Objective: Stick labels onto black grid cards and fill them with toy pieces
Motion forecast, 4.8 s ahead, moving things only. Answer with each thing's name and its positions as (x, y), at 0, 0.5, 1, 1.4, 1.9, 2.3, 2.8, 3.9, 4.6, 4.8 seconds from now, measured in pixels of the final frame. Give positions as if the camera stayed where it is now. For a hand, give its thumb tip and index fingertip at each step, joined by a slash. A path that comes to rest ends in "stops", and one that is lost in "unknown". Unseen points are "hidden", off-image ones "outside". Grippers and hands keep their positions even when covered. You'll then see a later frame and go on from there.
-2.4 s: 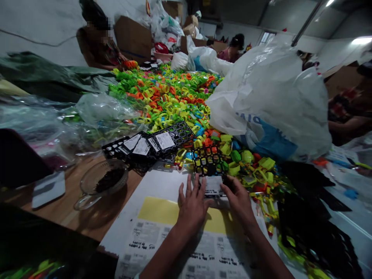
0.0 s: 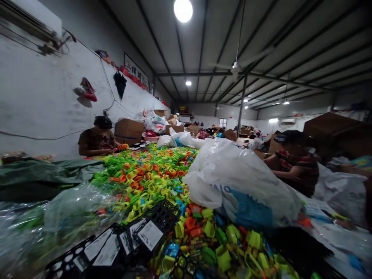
black grid card (second): hidden outside outside outside outside outside outside (151, 225) (153, 232) (153, 232)
white printed label (second): hidden hidden hidden hidden outside (190, 277) outside (137, 225) (137, 239) (137, 239)

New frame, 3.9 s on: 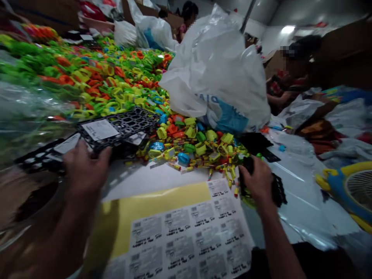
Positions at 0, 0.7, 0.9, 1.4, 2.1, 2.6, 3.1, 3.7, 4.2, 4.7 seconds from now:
black grid card (second): (118, 129) (123, 136) stops
stack of black grid cards: (263, 181) (261, 179) (261, 177) (230, 167) (184, 151) stops
yellow-backed label sheet: (171, 236) (171, 236) (171, 236) (171, 236) (171, 236) (171, 248) (169, 246) (170, 245) (161, 243) (147, 240)
white printed label (second): (100, 129) (104, 141) stops
white printed label (third): (219, 188) (219, 188) (219, 188) (219, 188) (219, 188) (213, 192) (213, 192) (216, 191) (201, 171) (175, 162)
left hand: (113, 156)/(94, 148) (148, 192)/(144, 182) (150, 198)/(148, 188) (129, 211)/(131, 198) (135, 211)/(133, 200) (198, 186)/(199, 189) (201, 184)/(201, 190) (201, 185)/(201, 191) (194, 191)/(197, 185) (183, 180)/(179, 163)
right hand: (242, 165)/(250, 157) (235, 190)/(257, 171) (248, 189)/(251, 169) unknown

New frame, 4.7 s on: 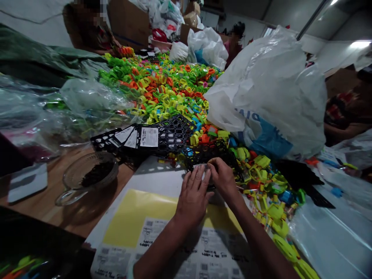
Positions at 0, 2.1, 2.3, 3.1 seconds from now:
black grid card (third): (212, 169) (213, 175) (211, 185) (216, 182)
white printed label (third): (201, 170) (200, 175) (201, 187) (207, 188)
right hand: (210, 165)/(208, 166) (200, 172)/(206, 159) (204, 174)/(207, 167) (213, 171)/(213, 168)

